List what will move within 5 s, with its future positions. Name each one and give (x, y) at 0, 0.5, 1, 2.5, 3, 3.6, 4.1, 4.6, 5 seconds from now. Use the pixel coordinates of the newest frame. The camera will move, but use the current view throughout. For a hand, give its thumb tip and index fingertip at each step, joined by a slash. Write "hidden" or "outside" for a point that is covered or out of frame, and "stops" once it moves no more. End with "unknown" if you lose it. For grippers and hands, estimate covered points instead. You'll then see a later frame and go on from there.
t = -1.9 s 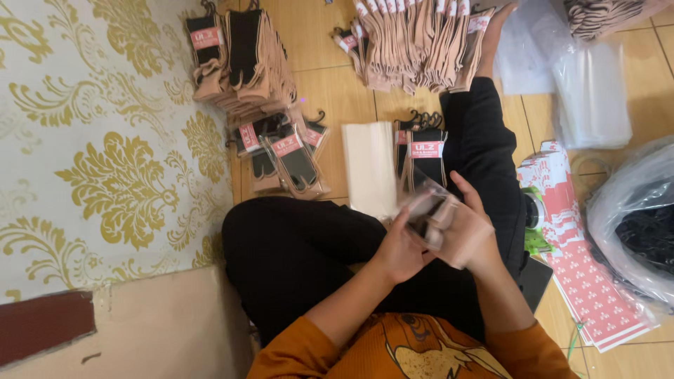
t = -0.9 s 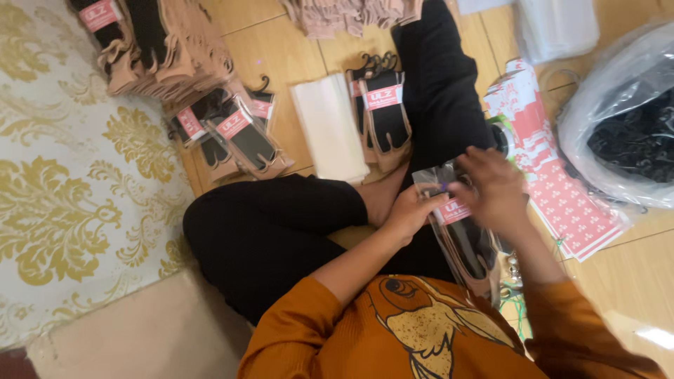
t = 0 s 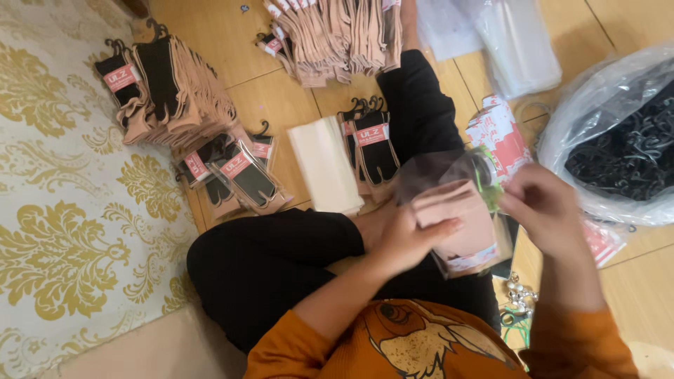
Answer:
black and beige socks in clear sleeve: (455, 223) (486, 228) (470, 229) (453, 214) (443, 223) (439, 231) (443, 231) (437, 227) (443, 234)
left hand: (462, 225)/(471, 194) (426, 211)/(447, 210) (457, 212)/(456, 194) (380, 180)/(373, 166) (408, 207)/(404, 199) (403, 223)/(393, 218) (297, 151)/(301, 147) (448, 236)/(435, 204) (424, 203)/(440, 189)
right hand: (498, 194)/(516, 202) (517, 183)/(524, 195) (491, 189)/(496, 187) (478, 216)/(520, 168) (466, 227)/(498, 174) (463, 232)/(486, 180) (470, 231)/(495, 180) (468, 202)/(504, 162) (482, 197)/(528, 149)

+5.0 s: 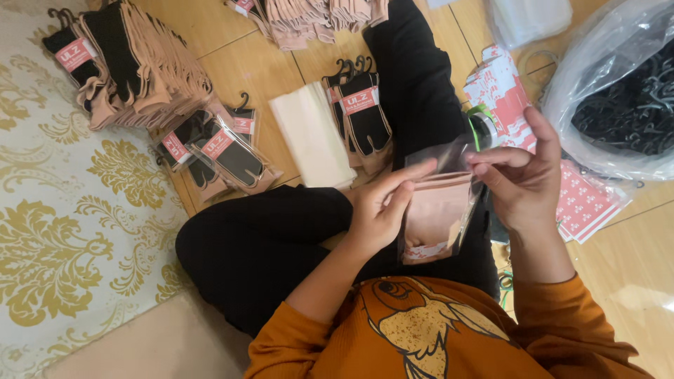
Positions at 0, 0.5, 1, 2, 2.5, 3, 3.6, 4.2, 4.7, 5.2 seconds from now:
black and beige socks in clear sleeve: (435, 213) (453, 224) (430, 208) (195, 161) stops
black and beige sock pair with pink label: (366, 120) (366, 120) (366, 120) (361, 116) (373, 107) (373, 204) (388, 204) (368, 179) (435, 234) (465, 196)
clear plastic sleeve: hidden hidden hidden (296, 137) (281, 138) (305, 142) (343, 172) (370, 171) (433, 232) (466, 195)
left hand: (412, 182)/(430, 165) (439, 211)/(412, 215) (413, 196)/(412, 157) (306, 155)/(296, 160) (272, 146)/(264, 144) (276, 139)/(292, 153) (346, 175)/(344, 166) (337, 170)/(371, 173) (406, 182)/(392, 166) (415, 208)/(395, 143)
right hand: (477, 169)/(528, 113) (514, 204)/(555, 185) (454, 216)/(476, 161) (349, 112)/(380, 77) (374, 97)/(380, 93) (387, 209)/(394, 188) (414, 180)/(399, 159) (389, 199)/(380, 138) (418, 190)/(426, 192) (557, 182)/(546, 203)

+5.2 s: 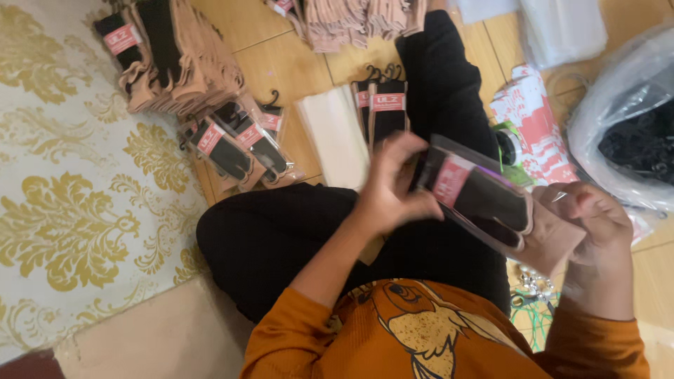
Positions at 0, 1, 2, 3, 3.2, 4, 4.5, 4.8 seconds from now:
black and beige sock pair with pink label: (493, 205) (492, 208) (429, 210) (263, 129) stops
clear plastic sleeve: (493, 205) (493, 204) (429, 205) (263, 129) stops
black and beige sock pair with pink label: (389, 114) (389, 114) (389, 114) (385, 131) (381, 131) (405, 206) (445, 209) (451, 206)
clear plastic sleeve: hidden hidden hidden (292, 121) (302, 131) (347, 156) (382, 148) (376, 153)
left hand: (442, 213)/(426, 148) (467, 185)/(462, 175) (416, 228)/(438, 175) (306, 142)/(307, 147) (309, 137)/(303, 137) (324, 149)/(331, 161) (380, 143)/(382, 151) (384, 147)/(392, 156)
right hand: (585, 200)/(571, 221) (531, 163)/(531, 186) (438, 202)/(476, 134) (392, 106)/(404, 100) (379, 115)/(398, 107) (401, 186)/(403, 153) (443, 186)/(464, 151) (449, 187)/(473, 152)

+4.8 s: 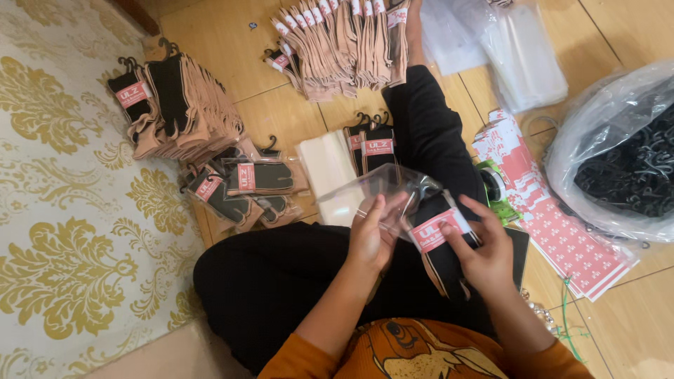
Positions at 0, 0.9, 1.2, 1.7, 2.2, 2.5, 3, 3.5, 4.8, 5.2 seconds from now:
black and beige sock pair with pink label: (448, 247) (435, 252) (427, 222) (419, 240) (454, 283) (443, 226) (463, 257) (482, 261) (214, 191) (214, 191)
clear plastic sleeve: (374, 198) (397, 191) (392, 187) (418, 234) (453, 281) (443, 226) (462, 248) (480, 257) (214, 191) (214, 191)
left hand: (381, 193)/(389, 200) (400, 213)/(395, 212) (421, 204)/(415, 202) (395, 212)/(414, 205) (433, 217)/(434, 217) (372, 179)/(374, 176) (453, 198)/(448, 192) (471, 236)/(464, 206) (270, 212)/(251, 201) (326, 197)/(310, 192)
right hand: (444, 228)/(463, 196) (466, 232)/(443, 220) (425, 234)/(446, 205) (465, 295)/(451, 251) (427, 228)/(436, 223) (517, 248)/(509, 248) (487, 199)/(483, 202) (506, 219)/(512, 235) (417, 212)/(413, 185) (377, 153)/(386, 135)

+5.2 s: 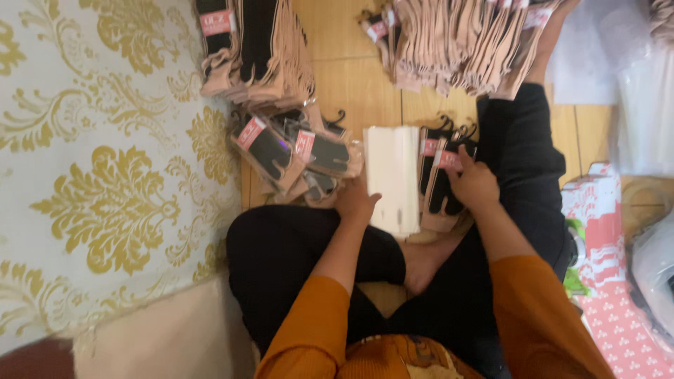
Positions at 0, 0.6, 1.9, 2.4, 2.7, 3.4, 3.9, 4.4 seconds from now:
black and beige sock pair with pink label: (447, 179) (468, 240) (483, 282) (469, 274) (504, 341) (538, 319) (511, 310) (514, 324)
clear plastic sleeve: (363, 168) (377, 163) (429, 216) (468, 262) (494, 324) (534, 318) (508, 297) (508, 314)
left hand: (377, 195)/(361, 183) (358, 178)/(351, 168) (450, 244)/(443, 235) (438, 245)/(463, 261) (491, 295)/(490, 293) outside/(542, 315) (528, 266)/(540, 261) (531, 302)/(534, 284)
right hand: (450, 168)/(465, 151) (484, 228)/(484, 213) (482, 308)/(480, 298) (505, 341)/(524, 275) (499, 287)/(512, 267) outside (575, 263)/(573, 263) (595, 280)/(597, 288)

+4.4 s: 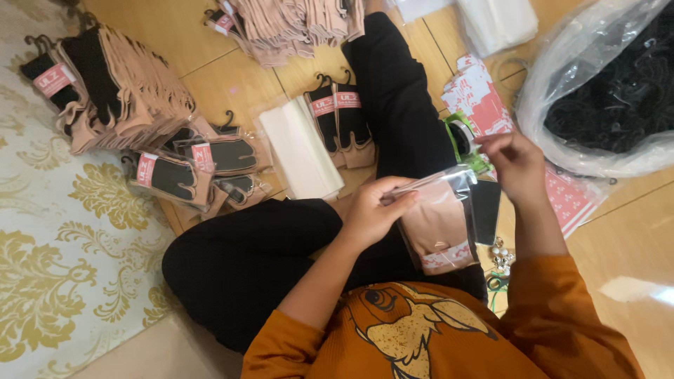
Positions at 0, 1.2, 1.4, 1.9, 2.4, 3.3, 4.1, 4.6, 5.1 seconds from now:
black and beige sock pair with pink label: (437, 223) (185, 171) stops
clear plastic sleeve: (435, 218) (185, 171) stops
black and beige sock pair with pink label: (352, 121) (352, 121) (355, 114) (348, 123) (354, 185) (364, 205) (362, 194) (374, 210) (423, 248)
clear plastic sleeve: hidden hidden (267, 145) (274, 143) (281, 155) (310, 173) (331, 170) (376, 204) (423, 246)
left hand: (421, 196)/(421, 181) (272, 187)/(263, 176) (294, 167)/(272, 160) (275, 167)/(273, 167) (258, 150)/(271, 155) (301, 179)/(307, 186) (348, 177)/(347, 176) (352, 179)/(363, 180) (397, 186)/(395, 178)
right hand: (480, 155)/(482, 160) (356, 135)/(360, 121) (350, 111)/(367, 104) (344, 102)/(356, 115) (355, 172)/(361, 152) (358, 193)/(370, 149) (360, 197)/(352, 153) (411, 230)/(398, 186) (394, 197)/(404, 196)

